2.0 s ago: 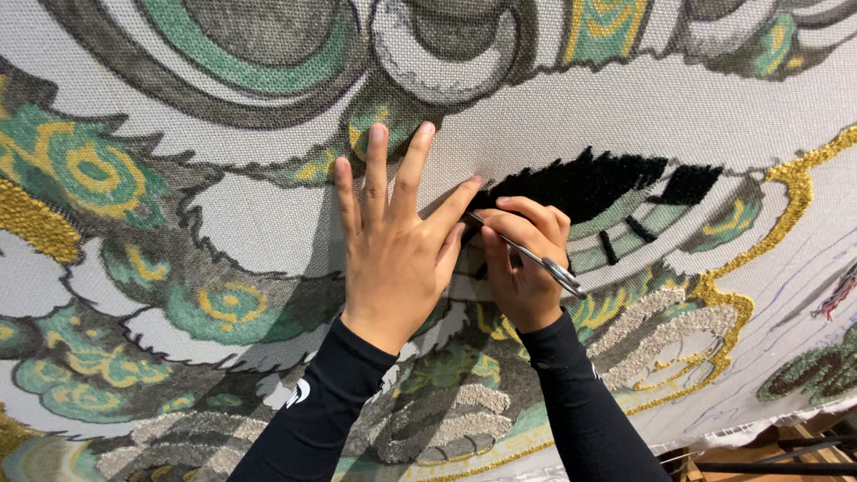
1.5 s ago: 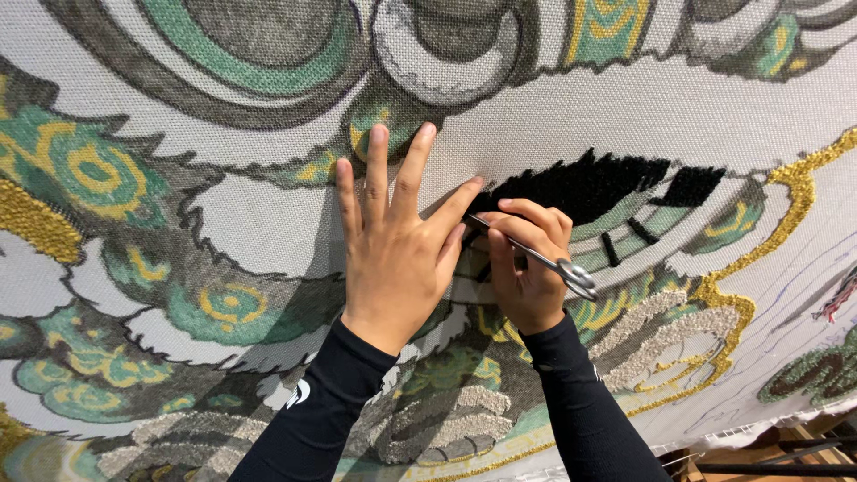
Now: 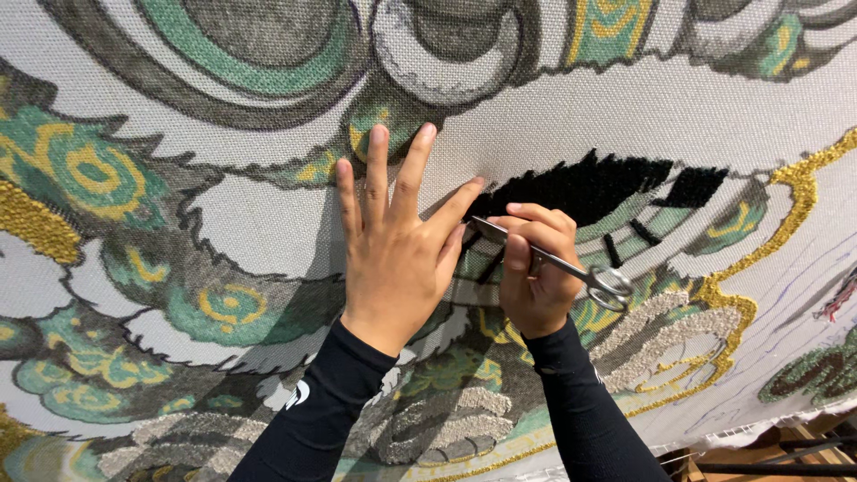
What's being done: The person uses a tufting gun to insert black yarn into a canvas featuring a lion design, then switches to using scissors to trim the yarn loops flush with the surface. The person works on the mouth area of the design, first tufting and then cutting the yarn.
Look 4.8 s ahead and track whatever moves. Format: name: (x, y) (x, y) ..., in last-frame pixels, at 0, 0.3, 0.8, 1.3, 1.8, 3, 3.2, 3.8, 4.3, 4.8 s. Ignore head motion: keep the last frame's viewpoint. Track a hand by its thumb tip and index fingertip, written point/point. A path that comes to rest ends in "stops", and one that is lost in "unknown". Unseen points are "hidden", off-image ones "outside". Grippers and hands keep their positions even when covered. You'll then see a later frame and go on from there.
small metal scissors: (552, 258) (540, 255) (537, 253) (554, 258) (557, 259) (552, 260) (543, 255) (539, 254) (551, 254) (633, 249)
right hand: (512, 232)/(512, 225) (500, 227)/(501, 223) (498, 227)/(496, 221) (512, 233)/(513, 225) (517, 229)/(517, 222) (511, 232)/(514, 228) (502, 226)/(502, 222) (497, 228)/(498, 221) (511, 227)/(506, 220) (603, 226)/(593, 220)

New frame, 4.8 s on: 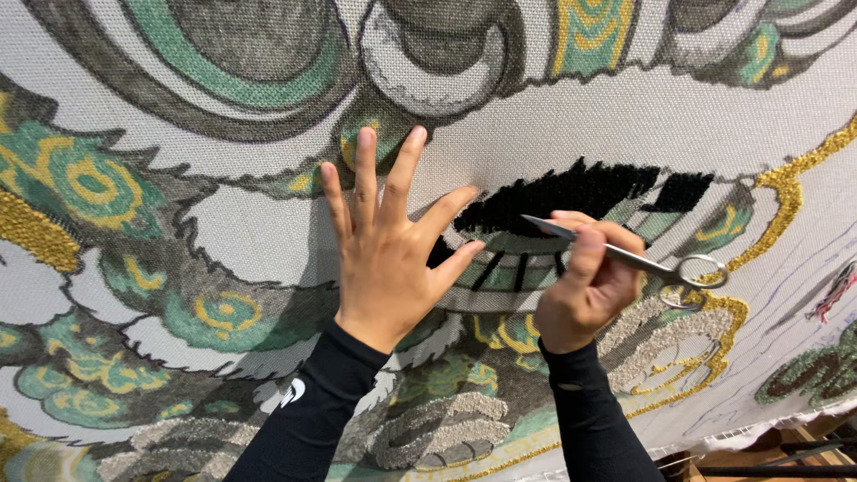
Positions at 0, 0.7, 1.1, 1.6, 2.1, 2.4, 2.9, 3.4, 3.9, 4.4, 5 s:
small metal scissors: (624, 254) (550, 260) (526, 263) (529, 261) (532, 261) (528, 262) (540, 262) (528, 261) (530, 260) (527, 261) (543, 263)
left hand: (476, 243)/(469, 198) (477, 241)/(466, 192) (476, 249)/(484, 190) (478, 250)/(484, 187) stops
right hand: (595, 231)/(585, 226) (511, 237)/(506, 229) (487, 233)/(487, 227) (493, 236)/(491, 230) (495, 236)/(496, 233) (489, 235)/(488, 229) (501, 236)/(501, 231) (488, 235)/(486, 225) (492, 235)/(489, 224) (490, 236)/(488, 225) (505, 234)/(500, 225)

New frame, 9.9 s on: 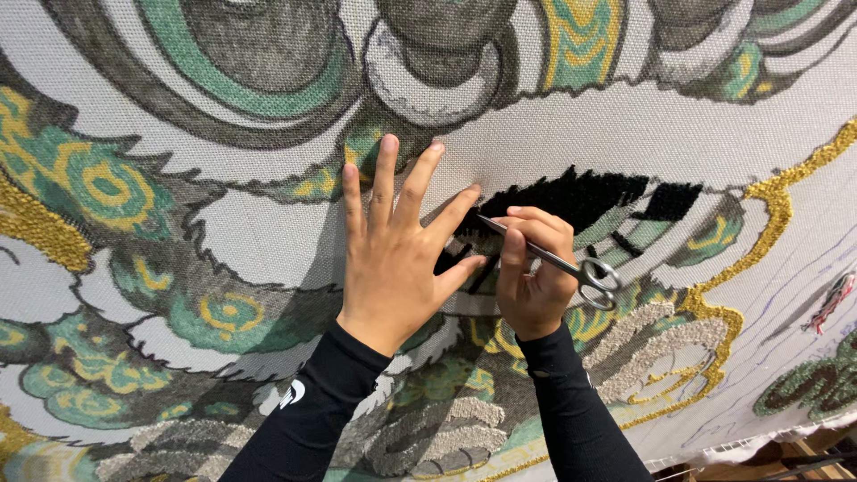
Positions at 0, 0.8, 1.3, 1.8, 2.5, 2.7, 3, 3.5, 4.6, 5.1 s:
small metal scissors: (549, 257) (552, 260) (555, 259) (551, 257) (529, 252) (552, 257) (539, 251) (551, 254) (556, 254) (541, 250)
right hand: (511, 227)/(507, 225) (515, 229)/(511, 223) (520, 228)/(514, 221) (510, 227)/(507, 222) (493, 224)/(493, 215) (513, 229)/(510, 217) (503, 225)/(500, 219) (511, 226)/(506, 221) (515, 226)/(512, 219) (506, 223)/(502, 217)

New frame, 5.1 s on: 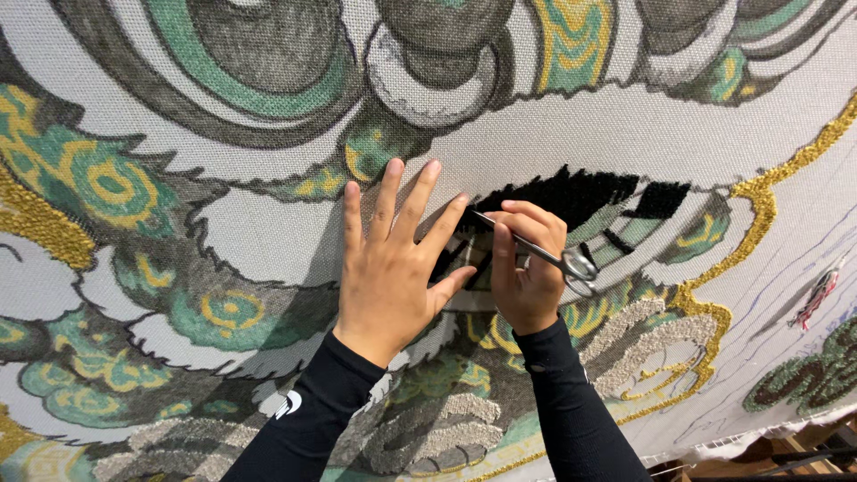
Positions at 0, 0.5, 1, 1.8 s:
small metal scissors: (536, 250) (597, 231) stops
left hand: (472, 272)/(465, 198) (488, 293)/(472, 213) (494, 304)/(484, 232) (478, 309)/(443, 240)
right hand: (501, 224)/(497, 218) (571, 215)/(562, 211) stops

